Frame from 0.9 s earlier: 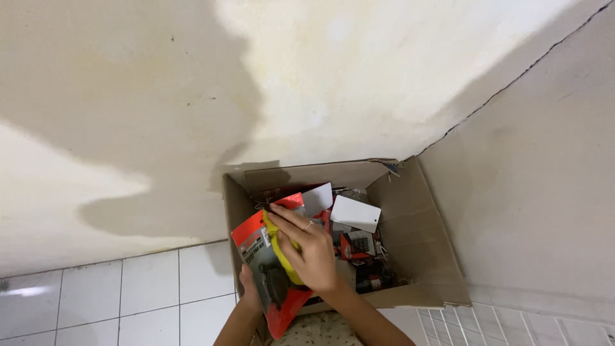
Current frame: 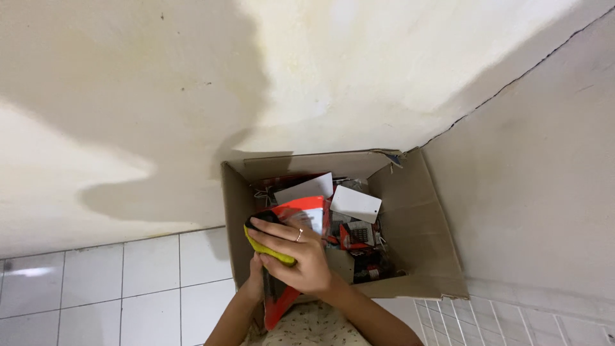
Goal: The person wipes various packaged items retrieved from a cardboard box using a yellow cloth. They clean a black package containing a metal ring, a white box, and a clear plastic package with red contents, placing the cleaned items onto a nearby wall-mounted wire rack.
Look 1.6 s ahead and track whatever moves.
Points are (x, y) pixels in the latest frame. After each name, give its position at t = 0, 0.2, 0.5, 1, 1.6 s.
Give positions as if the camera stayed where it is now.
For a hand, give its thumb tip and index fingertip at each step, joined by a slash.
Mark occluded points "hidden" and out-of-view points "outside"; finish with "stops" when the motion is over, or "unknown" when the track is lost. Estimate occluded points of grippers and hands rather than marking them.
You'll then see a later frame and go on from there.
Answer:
red and clear brake pad package: (286, 255) (276, 257) (281, 253) (268, 247) (261, 251)
yellow cloth: (270, 246) (279, 237) (274, 250) (284, 271) (287, 264)
left hand: (252, 250)/(276, 244) (246, 247)/(279, 240) (249, 256)/(280, 243) (232, 258)/(263, 233) (215, 243)/(253, 223)
right hand: (263, 256)/(254, 229) (278, 236)/(269, 213) (277, 245)/(270, 216) (278, 251)/(262, 229) (283, 261)/(273, 246)

